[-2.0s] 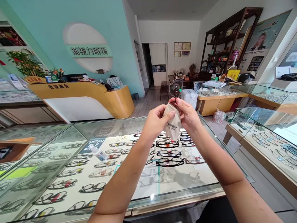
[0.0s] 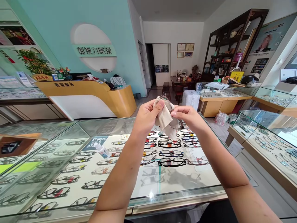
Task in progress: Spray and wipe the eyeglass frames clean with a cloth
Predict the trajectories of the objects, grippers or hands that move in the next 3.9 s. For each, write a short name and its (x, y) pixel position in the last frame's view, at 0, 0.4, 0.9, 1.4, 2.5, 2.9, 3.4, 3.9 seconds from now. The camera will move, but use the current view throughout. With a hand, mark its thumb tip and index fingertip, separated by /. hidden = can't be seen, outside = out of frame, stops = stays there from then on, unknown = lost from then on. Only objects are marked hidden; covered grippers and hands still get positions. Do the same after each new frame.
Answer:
beige cleaning cloth: (165, 118) (164, 121) (166, 120) (168, 119) (169, 122) (167, 122) (167, 121) (142, 115)
thin brown-rimmed eyeglasses: (172, 113) (170, 114) (173, 113) (173, 112) (174, 113) (172, 112) (177, 109) (182, 105)
left hand: (165, 100)/(165, 109) (178, 110)/(166, 111) (166, 99)/(164, 109) (174, 109)/(169, 106) (177, 111)/(168, 106) (166, 101)/(167, 110) (161, 97)/(161, 112) (152, 95)/(146, 108)
right hand: (170, 114)/(172, 119) (169, 118)/(170, 124) (172, 113)/(173, 118) (173, 111)/(172, 117) (172, 114)/(172, 120) (173, 114)/(172, 120) (169, 119)/(169, 124) (183, 103)/(182, 112)

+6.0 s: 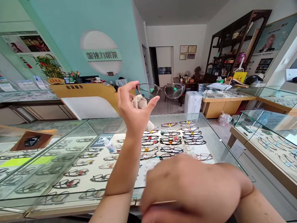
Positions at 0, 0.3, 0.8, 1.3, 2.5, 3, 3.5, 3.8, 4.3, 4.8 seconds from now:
beige cleaning cloth: (141, 107) (148, 112) (146, 108) (147, 108) (146, 107) (146, 107) (145, 106) (145, 106) (147, 107) (149, 108)
thin brown-rimmed eyeglasses: (161, 90) (173, 95) (170, 96) (171, 94) (169, 95) (169, 95) (168, 95) (168, 94) (169, 95) (171, 95)
left hand: (159, 97)/(140, 83) (170, 104)/(149, 89) (167, 102)/(149, 90) (165, 101)/(151, 91) (163, 98)/(153, 93) (163, 100)/(153, 94) (162, 99)/(152, 93) (162, 99)/(152, 93) (163, 99)/(154, 93) (165, 100)/(156, 94)
right hand: (151, 213)/(158, 204) (191, 116)/(200, 105) (181, 105)/(191, 91) (182, 100)/(190, 90) (181, 101)/(183, 92) (181, 101)/(184, 92) (180, 102)/(183, 93) (180, 101)/(183, 93) (181, 101)/(184, 92) (182, 101)/(185, 91)

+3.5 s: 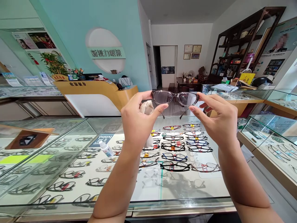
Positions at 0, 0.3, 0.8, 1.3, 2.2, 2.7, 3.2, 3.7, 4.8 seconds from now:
left hand: (168, 103)/(155, 95) (168, 103)/(155, 94) (168, 103)/(157, 95) (170, 103)/(160, 96) (169, 103)/(152, 94) (168, 102)/(150, 89) (169, 101)/(151, 87) (171, 104)/(147, 89) (170, 101)/(154, 92)
right hand: (190, 106)/(193, 96) (189, 106)/(192, 95) (190, 106)/(194, 95) (192, 106)/(196, 93) (189, 106)/(190, 95) (191, 105)/(194, 89) (192, 106)/(200, 83) (192, 105)/(197, 85) (192, 104)/(197, 88)

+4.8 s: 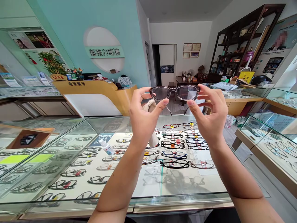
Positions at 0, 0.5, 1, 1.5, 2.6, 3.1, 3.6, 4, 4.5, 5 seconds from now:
beige cleaning cloth: (150, 110) (147, 109) (152, 112) (148, 109) (159, 123) (162, 126) (163, 126) (164, 138) (162, 141) (157, 139)
thin brown-rimmed eyeglasses: (175, 92) (171, 93) (174, 92) (171, 93) (178, 95) (177, 95) (177, 95) (180, 98) (178, 105) (187, 115)
left hand: (168, 99)/(152, 90) (169, 100)/(148, 90) (170, 101)/(152, 86) (168, 100)/(148, 86) (175, 104)/(154, 92) (172, 101)/(155, 96) (172, 101)/(155, 94) (169, 97)/(166, 99) (173, 101)/(173, 111) (178, 104)/(174, 112)
right hand: (190, 101)/(195, 85) (186, 102)/(191, 88) (188, 103)/(198, 83) (198, 97)/(196, 86) (204, 90)/(198, 92) (203, 91)/(198, 95) (205, 91)/(196, 93) (184, 104)/(183, 99) (180, 114)/(177, 112) (191, 118)/(189, 117)

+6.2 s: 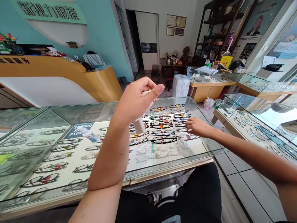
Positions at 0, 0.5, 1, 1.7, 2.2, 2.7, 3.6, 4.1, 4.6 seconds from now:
beige cleaning cloth: (140, 123) (140, 122) (139, 122) (137, 121) (138, 116) (146, 112) (147, 109) (151, 108) (132, 79)
black eyeglasses with red tips: (182, 125) (182, 125) (182, 125) (183, 119) (172, 88) (165, 81) (164, 80) (166, 79) (166, 86)
left hand: (168, 84)/(156, 95) (167, 85)/(157, 95) (166, 85)/(156, 95) (164, 82)/(153, 94) (162, 80)/(153, 91) (168, 84)/(161, 87) (165, 84)/(158, 88) (161, 80)/(157, 86) (142, 73)/(143, 77)

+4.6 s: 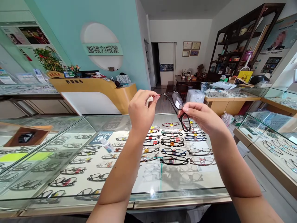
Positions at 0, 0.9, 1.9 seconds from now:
beige cleaning cloth: (150, 101) (169, 136) (125, 167)
black eyeglasses with red tips: (179, 110) (190, 102) (203, 92)
left hand: (159, 96)/(159, 99) (185, 118)/(187, 116) (122, 134)/(105, 128)
right hand: (181, 108)/(183, 115) (193, 100)/(194, 105) (206, 91)/(205, 93)

